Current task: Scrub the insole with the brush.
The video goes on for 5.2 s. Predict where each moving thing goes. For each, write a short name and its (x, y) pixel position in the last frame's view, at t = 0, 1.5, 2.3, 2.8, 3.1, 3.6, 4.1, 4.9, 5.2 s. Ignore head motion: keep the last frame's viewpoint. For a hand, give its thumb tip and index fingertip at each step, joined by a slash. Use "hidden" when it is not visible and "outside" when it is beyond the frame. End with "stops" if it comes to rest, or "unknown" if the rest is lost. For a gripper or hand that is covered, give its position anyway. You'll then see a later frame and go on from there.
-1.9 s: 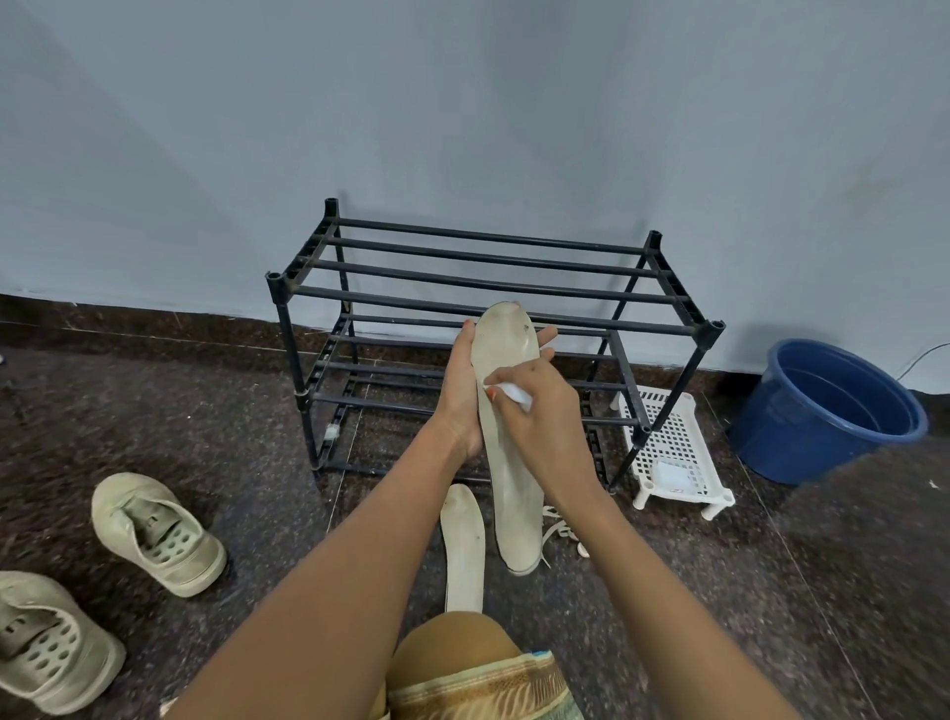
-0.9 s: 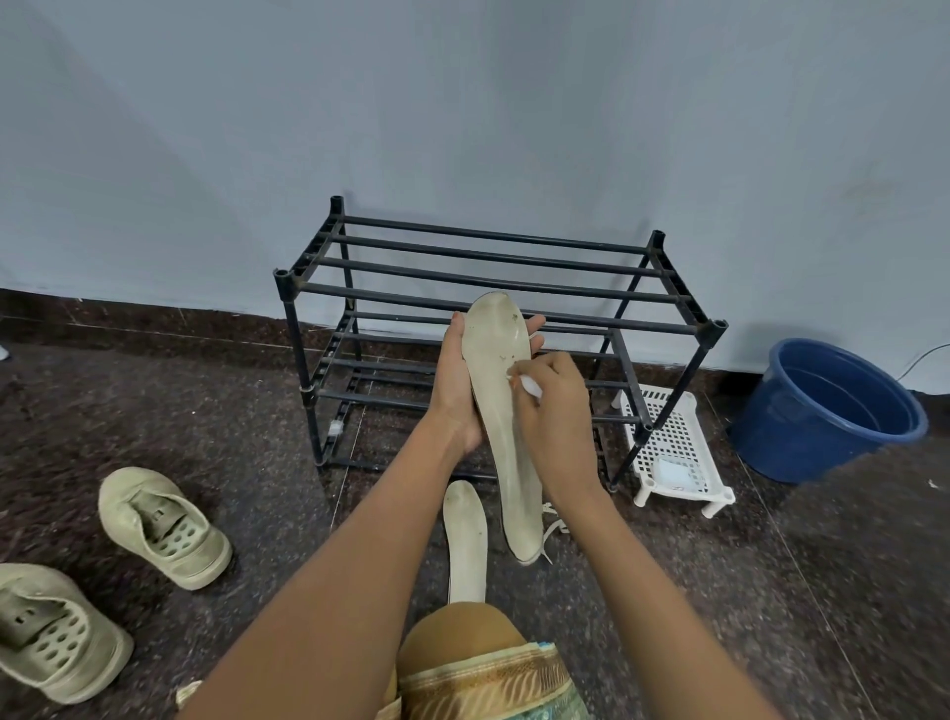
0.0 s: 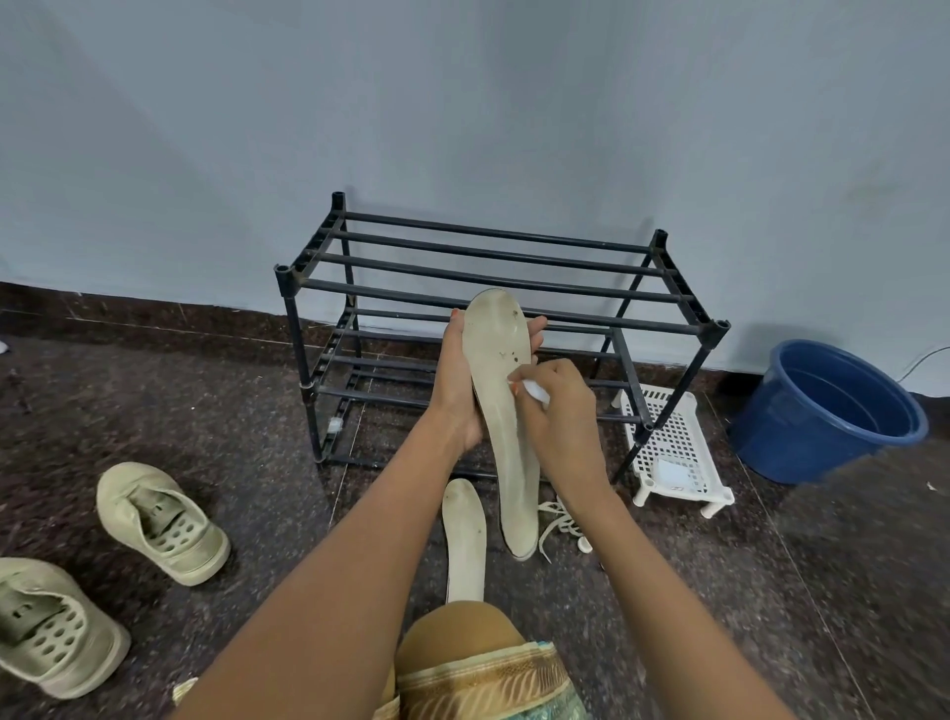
beige shoe insole: (503, 417) (501, 424) (497, 430) (499, 415) (508, 415) (502, 393) (511, 393) (499, 390) (490, 388)
small white brush: (534, 390) (522, 381) (511, 393) (534, 408) (552, 396) (540, 392) (545, 369) (544, 403) (528, 402)
left hand: (461, 313)/(535, 321) (471, 316)/(549, 333) (466, 313)/(541, 322) (460, 311)/(539, 315) (456, 308)/(534, 320) (462, 305)/(557, 340) (455, 305)/(542, 328) (433, 306)/(541, 326) (433, 306)/(534, 321)
right hand: (520, 381)/(507, 370) (501, 373)/(491, 365) (486, 387)/(474, 380) (507, 395)/(498, 389) (524, 384)/(518, 380) (521, 380)/(512, 370) (530, 365)/(523, 357) (522, 396)/(510, 387) (508, 392)/(496, 383)

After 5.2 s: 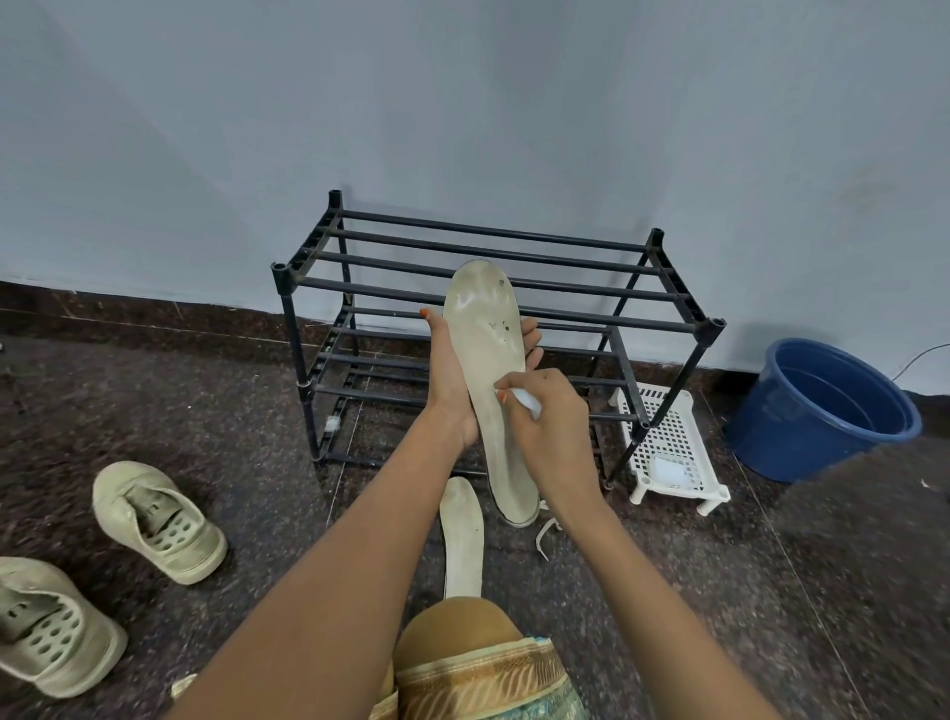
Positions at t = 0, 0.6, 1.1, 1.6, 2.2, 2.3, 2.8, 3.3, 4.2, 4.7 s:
beige shoe insole: (487, 386) (488, 386) (496, 387) (493, 369) (497, 412) (493, 410) (492, 398) (489, 384) (488, 375) (498, 384)
small white brush: (524, 399) (524, 390) (532, 377) (506, 399) (511, 373) (511, 389) (521, 385) (524, 407) (508, 410) (556, 391)
left hand: (430, 304)/(530, 319) (435, 305)/(533, 323) (439, 306)/(543, 326) (438, 300)/(532, 325) (458, 304)/(553, 341) (451, 304)/(544, 332) (448, 303)/(547, 332) (433, 302)/(538, 327) (423, 300)/(526, 319) (423, 300)/(534, 319)
right hand: (505, 390)/(493, 380) (508, 381)/(493, 374) (513, 372)/(502, 362) (478, 391)/(466, 386) (484, 367)/(470, 359) (482, 386)/(469, 380) (501, 381)/(487, 376) (504, 400)/(490, 394) (489, 400)/(473, 394) (540, 382)/(526, 371)

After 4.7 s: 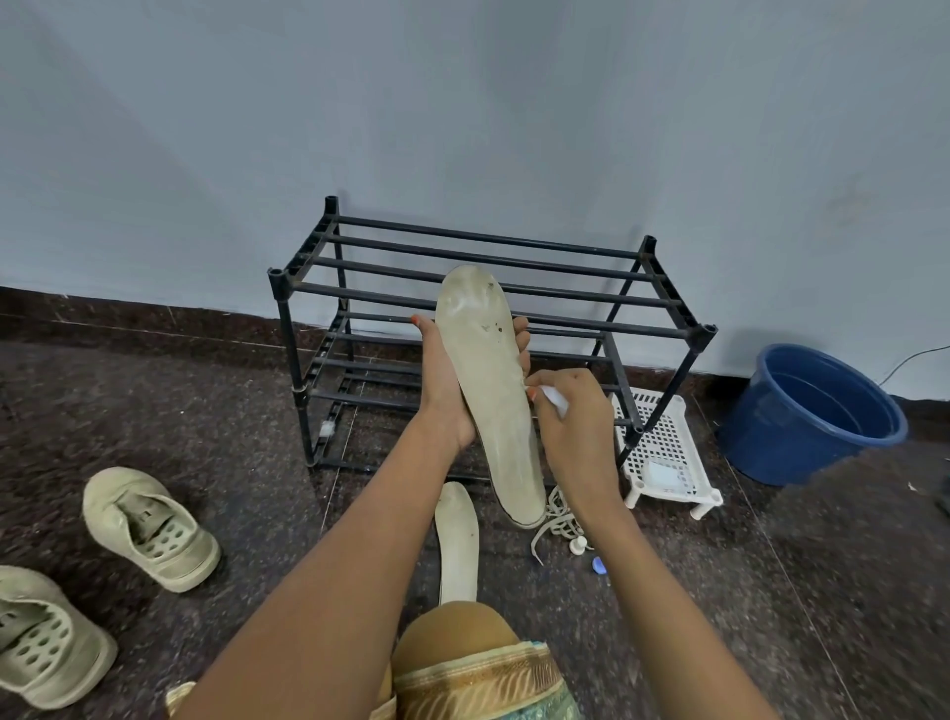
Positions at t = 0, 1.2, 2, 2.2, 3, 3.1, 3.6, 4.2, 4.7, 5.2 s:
beige shoe insole: (494, 389) (487, 385) (485, 391) (488, 383) (495, 352) (493, 350) (495, 345) (494, 355) (485, 347) (486, 348)
small white brush: (552, 396) (508, 432) (532, 420) (534, 405) (518, 393) (515, 390) (507, 383) (516, 426) (513, 433) (517, 415)
left hand: (420, 306)/(530, 325) (418, 306)/(521, 318) (415, 311)/(517, 320) (427, 305)/(520, 325) (453, 303)/(540, 332) (452, 302)/(541, 332) (451, 301)/(544, 337) (440, 301)/(537, 325) (429, 301)/(527, 321) (429, 301)/(528, 318)
right hand: (537, 388)/(523, 377) (485, 420)/(471, 412) (505, 410)/(493, 406) (510, 395)/(500, 390) (494, 388)/(484, 379) (495, 384)/(481, 376) (482, 373)/(470, 366) (488, 414)/(475, 408) (486, 422)/(473, 412) (497, 405)/(486, 398)

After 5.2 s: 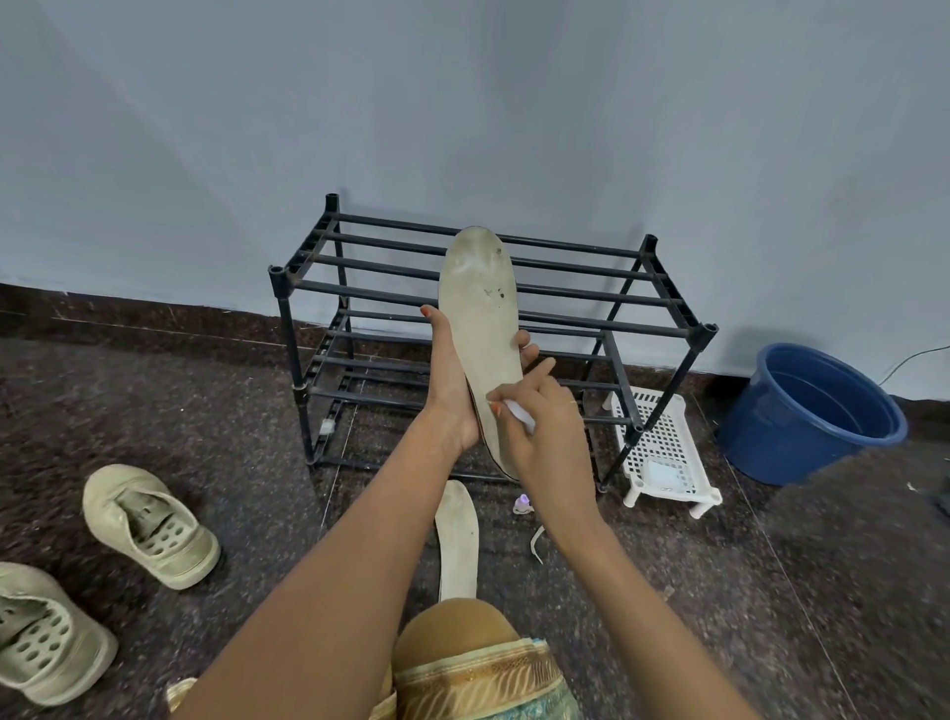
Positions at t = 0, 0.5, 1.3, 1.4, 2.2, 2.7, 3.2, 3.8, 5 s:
beige shoe insole: (487, 346) (486, 347) (483, 343) (482, 341) (488, 340) (490, 343) (470, 341) (485, 337) (496, 328)
small white brush: (518, 413) (533, 392) (531, 379) (524, 395) (507, 422) (511, 404) (511, 438) (531, 396) (525, 416)
left hand: (430, 299)/(529, 317) (427, 298)/(527, 322) (426, 298)/(528, 325) (424, 299)/(525, 319) (433, 297)/(534, 316) (433, 299)/(536, 319) (409, 303)/(504, 312) (439, 296)/(536, 319) (456, 299)/(537, 334)
right hand: (497, 403)/(487, 396) (512, 384)/(506, 377) (512, 375)/(505, 366) (506, 389)/(499, 380) (478, 413)/(464, 406) (484, 400)/(470, 397) (484, 432)/(468, 431) (497, 387)/(491, 381) (496, 411)/(483, 404)

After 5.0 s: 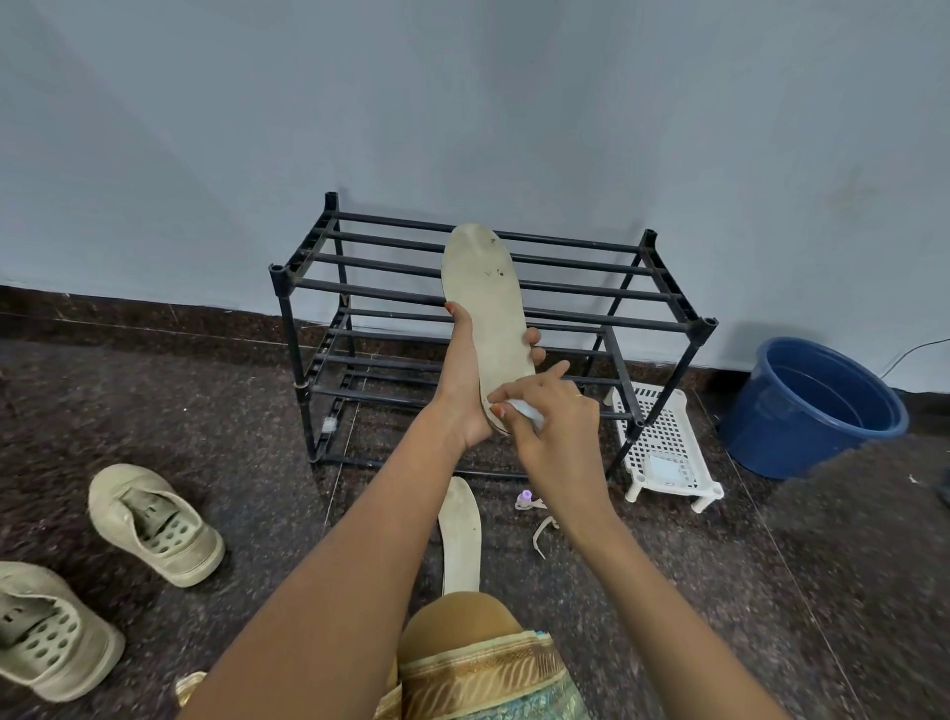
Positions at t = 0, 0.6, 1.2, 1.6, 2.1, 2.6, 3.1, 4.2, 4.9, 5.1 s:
beige shoe insole: (496, 324) (488, 318) (482, 315) (485, 318) (485, 320) (493, 319) (476, 302) (473, 309) (495, 315) (502, 314)
small white brush: (525, 411) (527, 418) (531, 421) (534, 391) (544, 422) (545, 396) (532, 426) (520, 416) (526, 417) (523, 382)
left hand: (456, 296)/(537, 329) (449, 294)/(532, 319) (445, 294)/(525, 314) (446, 291)/(528, 328) (447, 296)/(524, 311) (453, 292)/(533, 325) (433, 291)/(518, 309) (435, 292)/(516, 312) (451, 292)/(534, 324) (454, 293)/(550, 334)
right hand: (497, 406)/(484, 399) (504, 413)/(491, 403) (511, 415)/(496, 405) (515, 385)/(511, 377) (529, 419)/(516, 407) (523, 392)/(517, 383) (501, 418)/(492, 412) (490, 406)/(475, 399) (512, 419)/(494, 405) (501, 377)/(492, 369)

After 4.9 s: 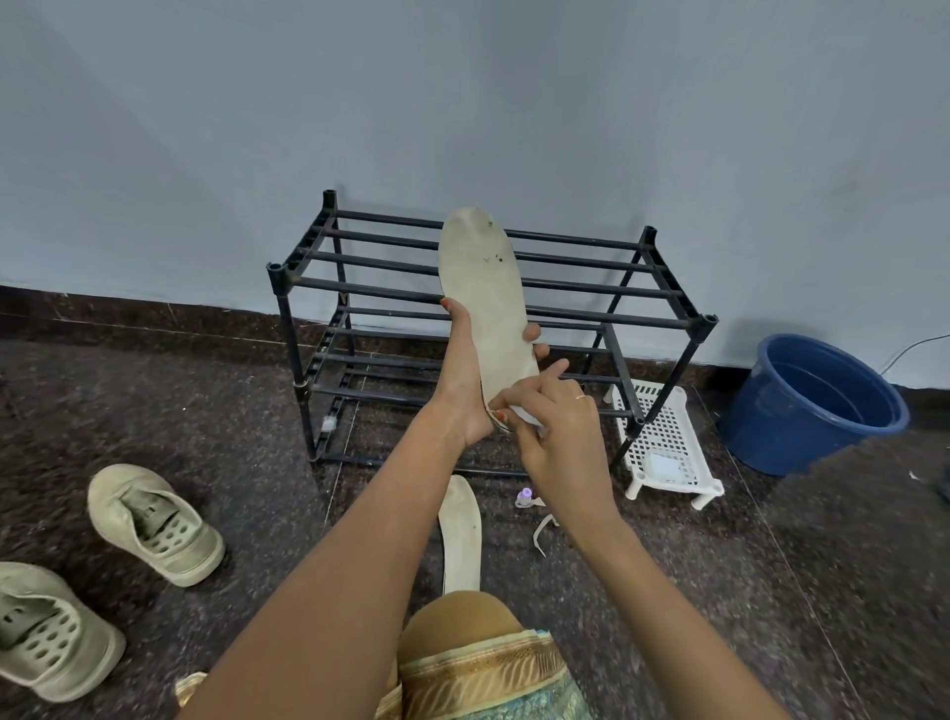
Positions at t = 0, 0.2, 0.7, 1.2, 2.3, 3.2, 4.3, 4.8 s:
beige shoe insole: (494, 313) (502, 312) (497, 312) (504, 311) (498, 312) (505, 313) (515, 310) (513, 309)
small white brush: (525, 416) (522, 380) (521, 413) (521, 377) (530, 426) (548, 384) (541, 367) (529, 372)
left hand: (450, 290)/(534, 322) (453, 291)/(550, 332) (443, 291)/(537, 327) (454, 296)/(544, 328) (450, 291)/(543, 312) (452, 288)/(546, 324) (470, 297)/(553, 322) (473, 298)/(550, 325)
right hand: (512, 418)/(494, 403) (500, 375)/(492, 367) (503, 407)/(488, 399) (500, 368)/(489, 362) (507, 425)/(492, 418) (538, 386)/(531, 372) (518, 356)/(514, 351) (507, 362)/(500, 359)

